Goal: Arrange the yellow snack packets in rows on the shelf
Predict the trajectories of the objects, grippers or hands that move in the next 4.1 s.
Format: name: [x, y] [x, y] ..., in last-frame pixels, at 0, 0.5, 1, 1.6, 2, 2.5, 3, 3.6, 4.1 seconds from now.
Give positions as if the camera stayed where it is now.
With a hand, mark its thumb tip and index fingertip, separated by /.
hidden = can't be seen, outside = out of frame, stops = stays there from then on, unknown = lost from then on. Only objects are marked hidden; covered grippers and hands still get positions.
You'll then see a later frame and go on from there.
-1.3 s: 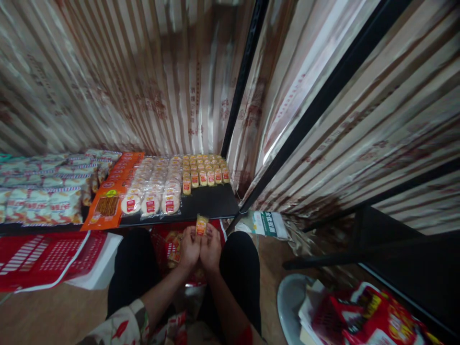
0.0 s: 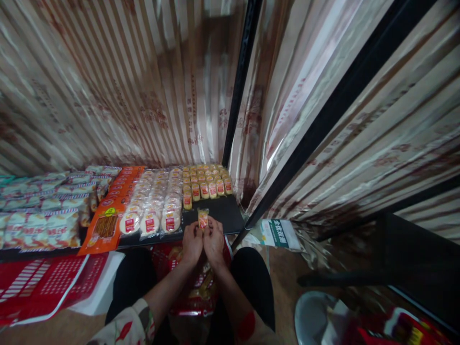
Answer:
yellow snack packet with red label: [203, 218] [203, 214] [202, 209] [200, 202] [198, 200] stops
left hand: [198, 228]/[200, 224] [198, 223]/[200, 219] [198, 218]/[200, 213] [197, 211]/[198, 206] [196, 210]/[198, 205] [195, 209]/[198, 203] [195, 209]/[198, 204] [195, 209]/[199, 207] [196, 210]/[201, 208]
right hand: [209, 228]/[206, 218] [208, 222]/[207, 213] [206, 218]/[205, 208] [203, 212]/[203, 203] [203, 211]/[202, 201] stops

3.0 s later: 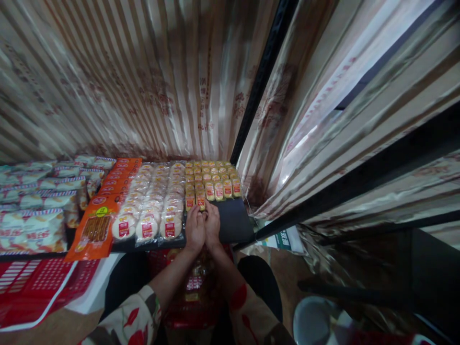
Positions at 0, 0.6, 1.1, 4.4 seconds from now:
left hand: [198, 214]/[202, 207] [198, 214]/[203, 211] [200, 216]/[205, 212] [197, 252]/[198, 250]

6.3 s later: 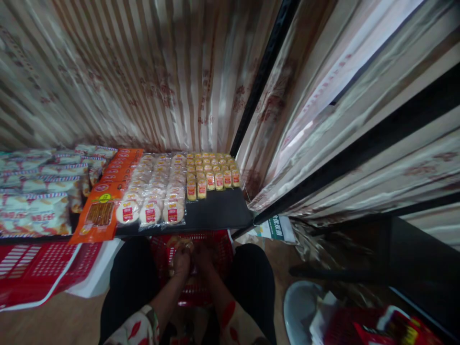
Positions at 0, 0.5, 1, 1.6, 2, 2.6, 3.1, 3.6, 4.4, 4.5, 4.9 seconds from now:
yellow snack packet with red label: hidden [189, 250] [193, 249] [200, 248] [204, 246] [210, 239] [214, 220] [216, 211] [217, 199] [216, 197] [215, 191]
left hand: [186, 249]/[189, 247] [183, 257]/[187, 250] [185, 251]/[188, 245] [193, 253]/[195, 247] [197, 252]/[200, 244] [202, 243]/[204, 234] [206, 226]/[208, 218] [208, 215]/[210, 207] [211, 205]/[212, 199] [211, 203]/[213, 198] [211, 201]/[212, 195]
right hand: [196, 249]/[192, 248] [196, 255]/[193, 254] [199, 254]/[196, 250] [205, 255]/[202, 249] [210, 254]/[207, 248] [215, 242]/[212, 237] [217, 228]/[216, 219] [215, 219]/[216, 208] [214, 205]/[218, 197] [215, 203]/[219, 196] [215, 198]/[218, 191]

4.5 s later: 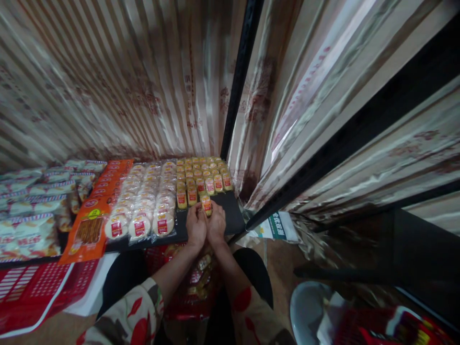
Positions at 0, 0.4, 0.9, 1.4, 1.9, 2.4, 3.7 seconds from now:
yellow snack packet with red label: [206, 204] [205, 198] [204, 194] stops
left hand: [200, 211]/[202, 205] [201, 208]/[202, 202] [200, 205]/[203, 198] [200, 206]/[203, 199] [200, 207]/[202, 200] [201, 210]/[204, 202] [201, 229]/[208, 223]
right hand: [205, 210]/[210, 202] [206, 205]/[209, 196] [205, 202]/[207, 192] [205, 202]/[207, 192] [206, 203]/[205, 194] [207, 205]/[206, 192] [208, 223]/[205, 211]

